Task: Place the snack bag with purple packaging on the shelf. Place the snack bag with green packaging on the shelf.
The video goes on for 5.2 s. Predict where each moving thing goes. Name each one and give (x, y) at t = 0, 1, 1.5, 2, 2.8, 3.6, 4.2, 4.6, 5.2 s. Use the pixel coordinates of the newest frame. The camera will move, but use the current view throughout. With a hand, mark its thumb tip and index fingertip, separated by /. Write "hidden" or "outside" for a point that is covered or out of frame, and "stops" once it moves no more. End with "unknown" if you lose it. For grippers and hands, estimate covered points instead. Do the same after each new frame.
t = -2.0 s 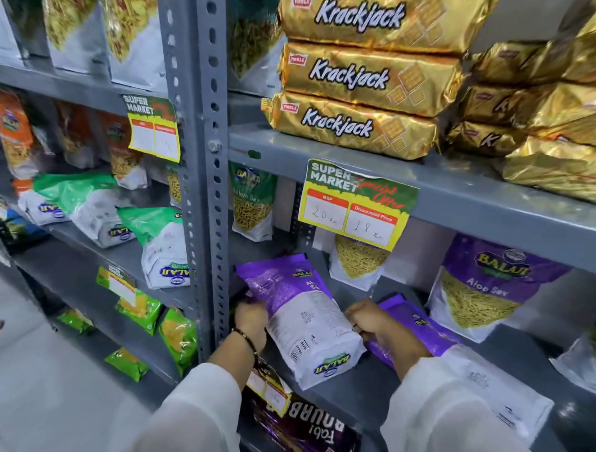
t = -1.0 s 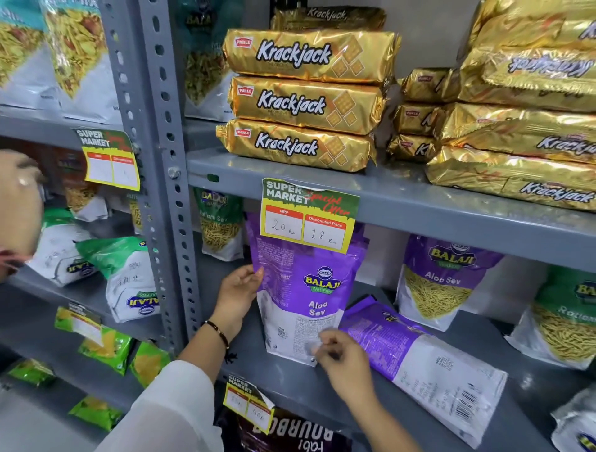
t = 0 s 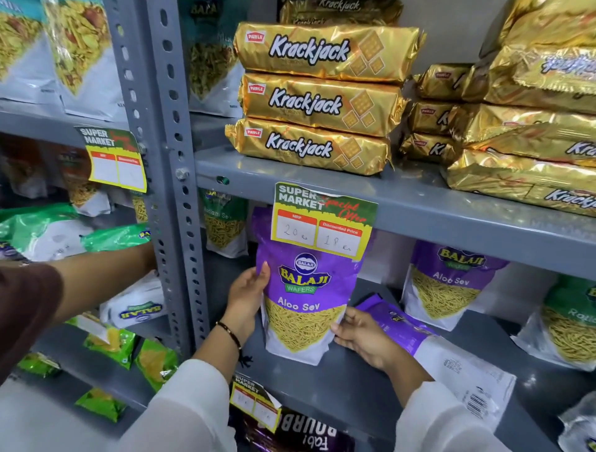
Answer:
purple Aloo Sev snack bag: (304, 289) (280, 289) stops
purple Aloo Sev snack bag: (438, 359) (442, 368) (477, 340) (496, 341) (462, 332) (469, 332) stops
green Ratlami Sev snack bag: (580, 424) (580, 424) (580, 424) (580, 424) (580, 424) (544, 417) (571, 395) (550, 360) (595, 377)
left hand: (269, 265)/(276, 267) (402, 363)/(399, 355) (427, 319)/(434, 313) (510, 378)/(501, 349) (424, 306)/(417, 299) outside/(587, 417) outside (582, 421)/(576, 404) outside
right hand: (328, 331)/(324, 316) (483, 365)/(489, 365) (507, 392)/(518, 397) (462, 415)/(470, 357) (488, 371)/(488, 363) outside outside outside outside

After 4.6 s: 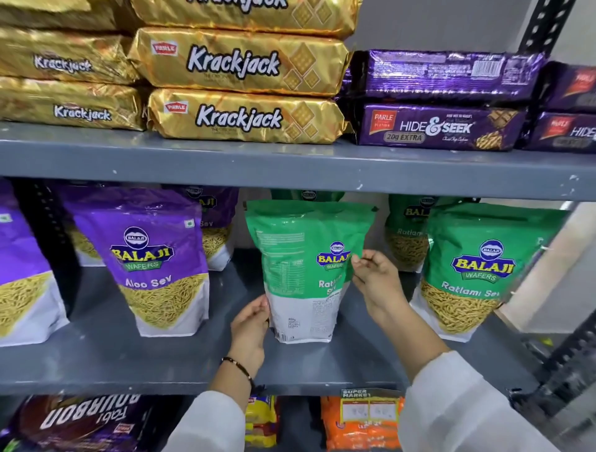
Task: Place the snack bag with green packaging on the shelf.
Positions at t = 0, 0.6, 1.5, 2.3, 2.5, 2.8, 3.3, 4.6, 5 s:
green Ratlami Sev snack bag: (479, 270) (479, 270) (479, 270) (461, 270) (456, 271) (454, 270) (443, 270) (474, 280) (474, 280)
left hand: (270, 306)/(271, 295) (288, 314)/(312, 321) (250, 289)/(250, 286) (450, 327)/(452, 294) (442, 325)/(453, 297) (462, 331)/(457, 299) (456, 326)/(447, 297) (289, 329)/(287, 293) (289, 343)/(290, 295)
right hand: (352, 258)/(357, 255) (304, 299)/(317, 274) (342, 274)/(343, 269) (496, 326)/(499, 300) (487, 334)/(486, 299) (494, 331)/(491, 291) (493, 335)/(489, 293) (330, 330)/(326, 294) (332, 334)/(329, 294)

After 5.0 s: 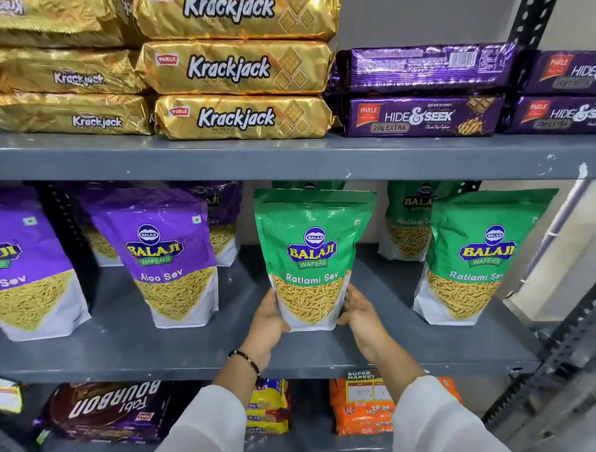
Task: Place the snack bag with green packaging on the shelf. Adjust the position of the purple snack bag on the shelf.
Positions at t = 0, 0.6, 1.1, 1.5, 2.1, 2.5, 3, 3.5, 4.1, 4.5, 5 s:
purple Aloo Sev snack bag: (28, 266) (28, 266) (28, 266) (28, 266) (28, 266) (28, 266) (28, 266) (28, 266) (28, 266) (28, 266) outside
purple Aloo Sev snack bag: (163, 257) (163, 257) (163, 257) (163, 257) (183, 257) (180, 262) (171, 263) (165, 264) stops
green Ratlami Sev snack bag: (311, 259) (313, 261) (323, 261) stops
left hand: (294, 329)/(293, 284) (290, 323)/(291, 285) (270, 320)/(265, 300) (174, 310)/(171, 302) (134, 302)/(150, 276) (130, 316)/(149, 282) (132, 317)/(154, 285) (132, 318)/(153, 284) (81, 318)/(97, 300) outside outside
right hand: (336, 320)/(332, 283) (337, 325)/(335, 285) (358, 316)/(358, 304) (274, 308)/(269, 301) (212, 286)/(210, 277) (213, 293)/(215, 284) (206, 295)/(195, 287) (202, 295)/(193, 288) (189, 308)/(185, 301) (112, 300)/(114, 289) (68, 298)/(66, 287)

